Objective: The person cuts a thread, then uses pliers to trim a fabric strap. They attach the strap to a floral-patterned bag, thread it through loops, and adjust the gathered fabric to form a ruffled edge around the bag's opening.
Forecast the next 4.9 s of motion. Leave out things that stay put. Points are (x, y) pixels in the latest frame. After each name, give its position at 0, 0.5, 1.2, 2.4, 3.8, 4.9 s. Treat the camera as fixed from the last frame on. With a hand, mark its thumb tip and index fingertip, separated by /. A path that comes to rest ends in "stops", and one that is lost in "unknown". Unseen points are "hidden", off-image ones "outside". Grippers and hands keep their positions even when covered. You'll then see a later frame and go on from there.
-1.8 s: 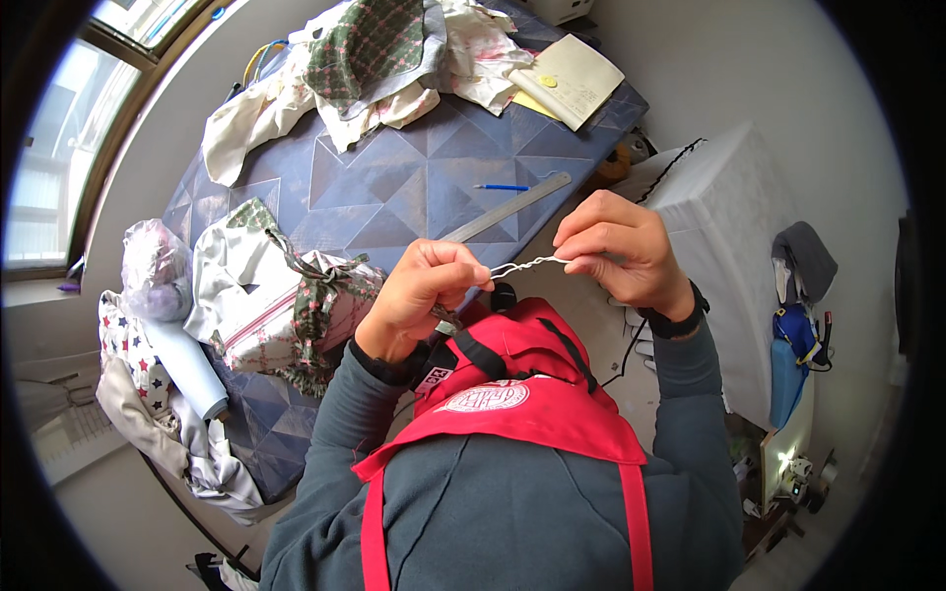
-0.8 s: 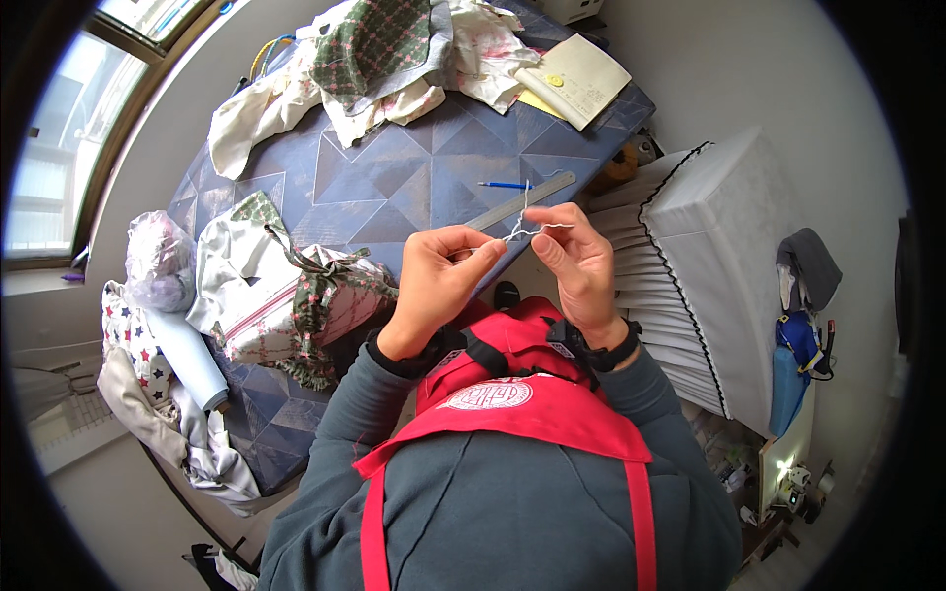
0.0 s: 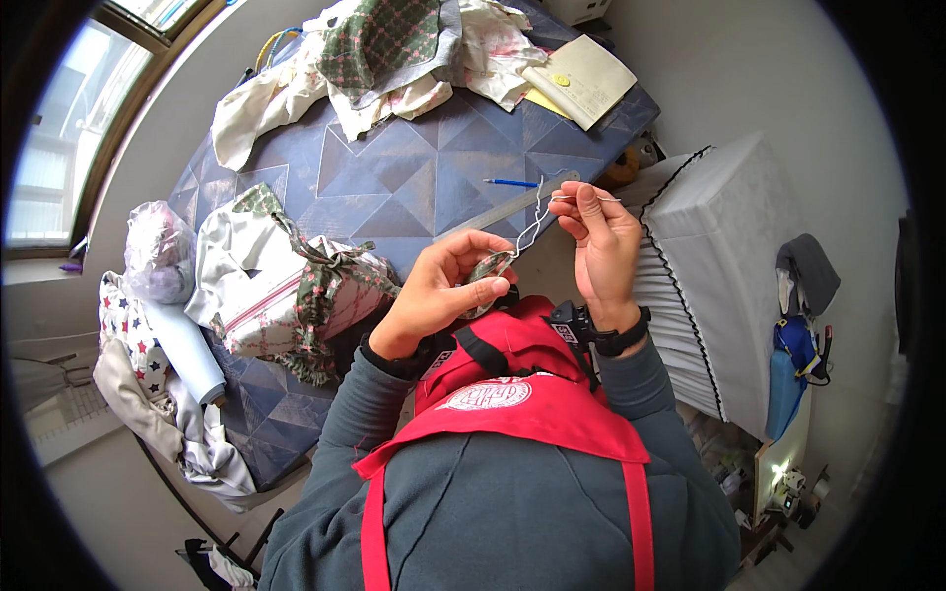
white thread: (537, 222) (519, 255) (504, 212) (499, 127) stops
green patterned fabric strap: (489, 270) (395, 293) (381, 271) (396, 262) hidden hidden
left hand: (508, 282)/(510, 250) (496, 250)/(494, 241) (476, 239)/(475, 223) (488, 223)/(481, 227) (727, 460)/(731, 456) (748, 498)/(748, 492)
right hand: (586, 187)/(563, 185) (561, 211)/(536, 220) (473, 258)/(476, 253) (535, 201)/(547, 190) (726, 512)/(723, 515) (765, 483)/(765, 482)

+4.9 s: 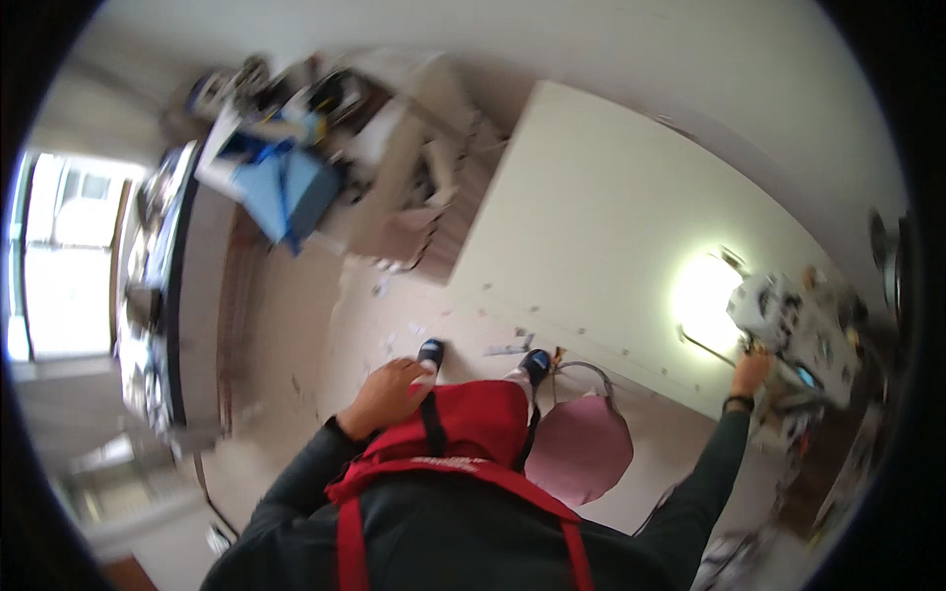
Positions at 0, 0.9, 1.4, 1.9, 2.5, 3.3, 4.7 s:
red-handled thread snips: hidden (183, 386) (162, 341) (131, 301) (125, 275) (124, 256) (122, 266)
left hand: (426, 387)/(427, 374) (188, 385)/(176, 366) (165, 343)/(158, 337) (127, 305)/(134, 301) (126, 278)/(124, 276) (124, 258)/(124, 259) (122, 268)/(123, 268)
right hand: (747, 350)/(748, 347) (179, 367)/(182, 366) (150, 315)/(152, 315) (141, 282)/(133, 286) (140, 269)/(133, 270) (136, 249)/(131, 254) (136, 259)/(131, 264)

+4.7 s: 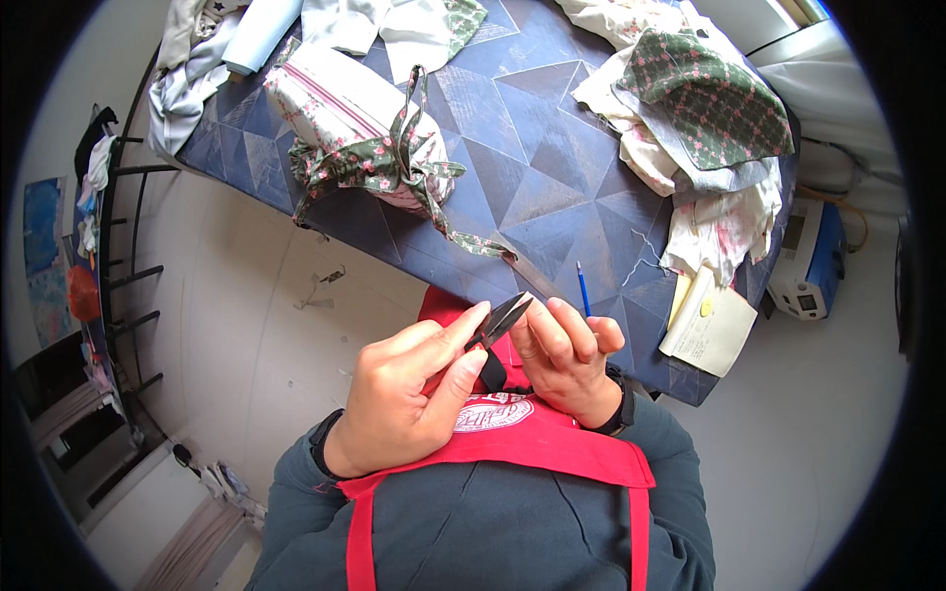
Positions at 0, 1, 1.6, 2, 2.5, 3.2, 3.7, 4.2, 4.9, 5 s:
red-handled thread snips: (491, 328) (488, 302) (459, 280) (548, 304) (594, 300) (632, 293) (615, 309) (618, 296) stops
green patterned fabric strap: (445, 228) (445, 228) (445, 228) (445, 228) (425, 236) (482, 248) (605, 250) (604, 237) (613, 246) (617, 255)
left hand: (474, 355)/(481, 305) (471, 329)/(478, 287) (458, 302)/(457, 264) (538, 322)/(546, 251) (511, 267)/(502, 259) (584, 266)/(570, 279) (586, 232)/(590, 247) (596, 247)/(600, 212) (588, 227)/(599, 214) (589, 239)/(602, 220)
right hand: (518, 331)/(502, 309) (530, 323)/(514, 299) (534, 320)/(551, 318) (545, 309)/(520, 297) (590, 298)/(573, 297) (648, 283)/(596, 306) (640, 294)/(586, 336) (639, 278)/(592, 322) stops

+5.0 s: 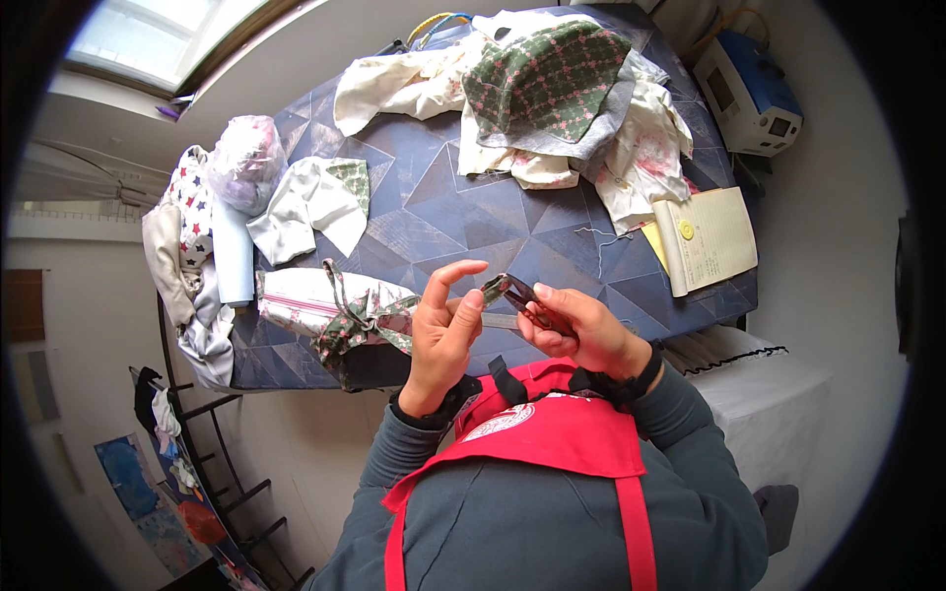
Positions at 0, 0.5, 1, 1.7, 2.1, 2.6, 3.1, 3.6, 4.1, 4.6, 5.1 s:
red-handled thread snips: (532, 307) (537, 299) (536, 313) (559, 317) (570, 336) (562, 329) (558, 329) (564, 329) (571, 313) (550, 256) (535, 259)
green patterned fabric strap: (491, 291) (504, 293) (507, 313) (424, 348) (424, 348) (418, 341) (414, 338) (410, 337) (394, 336) (432, 341) (406, 327)
left hand: (476, 293)/(481, 272) (500, 300)/(509, 307) (499, 314)/(493, 331) (528, 331)/(518, 337) (531, 342)/(523, 349) (528, 333)/(518, 338) (522, 333)/(514, 337) (517, 334)/(509, 334) (484, 316)/(483, 327) (544, 323)/(540, 303) (371, 339)/(376, 343)
right hand: (539, 283)/(529, 338) (544, 279)/(532, 325) (543, 298)/(541, 341) (565, 301)/(568, 347) (575, 321)/(584, 362) (571, 314)/(581, 356) (564, 313)/(575, 358) (570, 315)/(574, 358) (582, 294)/(580, 344) (549, 265)/(554, 260) (410, 314)/(416, 310)

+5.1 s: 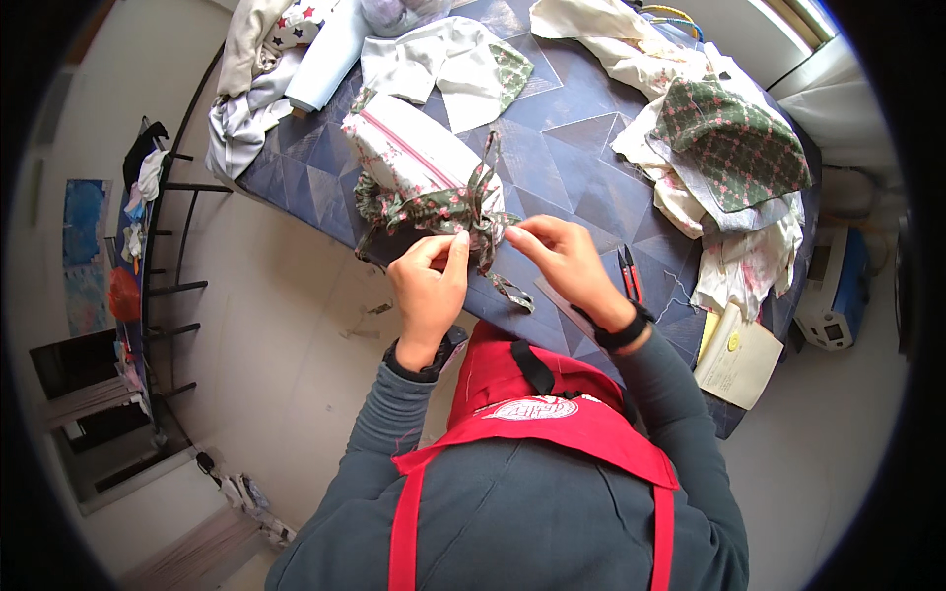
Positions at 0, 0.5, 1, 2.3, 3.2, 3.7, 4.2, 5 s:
green patterned fabric strap: (489, 244) (508, 254) (553, 262) (485, 220) (460, 206) (474, 195) (482, 198) (493, 192)
left hand: (459, 235)/(457, 241) (472, 215)/(487, 234) (478, 217)/(482, 216) (420, 281)/(444, 280) (335, 254)/(356, 256) (436, 214)/(453, 183) (487, 205)/(463, 202) (481, 200)/(489, 183)
right hand: (513, 239)/(514, 237) (506, 270)/(508, 279) (584, 329)/(587, 297) (545, 205)/(535, 217) (602, 149)/(589, 175) (512, 174)/(496, 174) (494, 212)/(474, 199) (516, 204)/(502, 192)

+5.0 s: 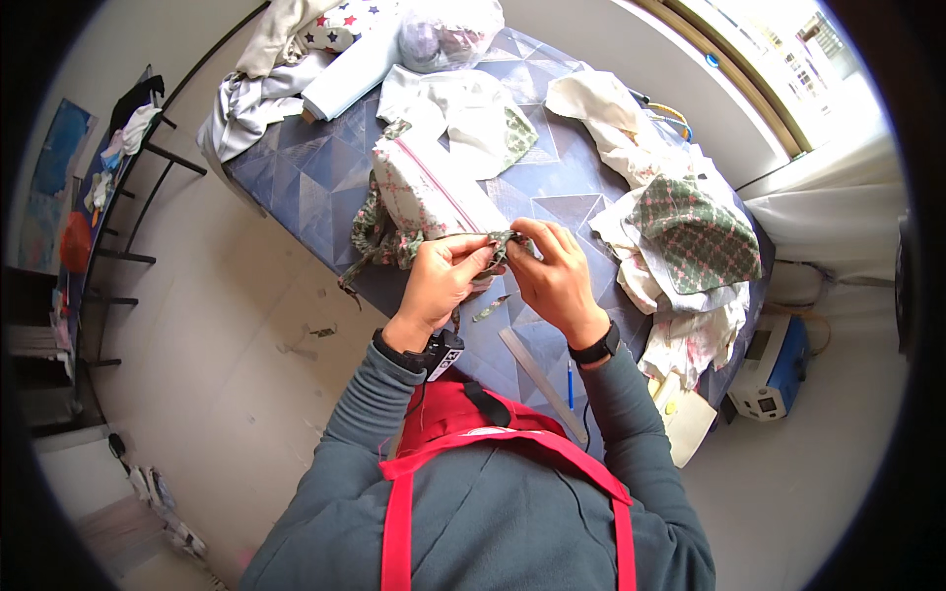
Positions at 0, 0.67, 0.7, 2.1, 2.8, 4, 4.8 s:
floral zippered bag with green ruffle: (426, 195) (440, 204) (441, 205) (443, 223) (443, 237) (467, 224) (470, 224)
green patterned fabric strap: (500, 245) (503, 274) (504, 274) (465, 296) (469, 291) (498, 285) (499, 296)
left hand: (487, 250)/(495, 236) (446, 240)/(446, 235) (443, 240)/(444, 235) (454, 292)/(453, 309) (464, 296)/(450, 317) (449, 278)/(454, 293) (457, 283)/(449, 295)
right hand: (518, 260)/(510, 247) (531, 302)/(525, 292) (532, 303)/(528, 294) (465, 308)/(452, 301) (461, 331)/(462, 306) (543, 267)/(530, 297) (524, 260)/(511, 286)

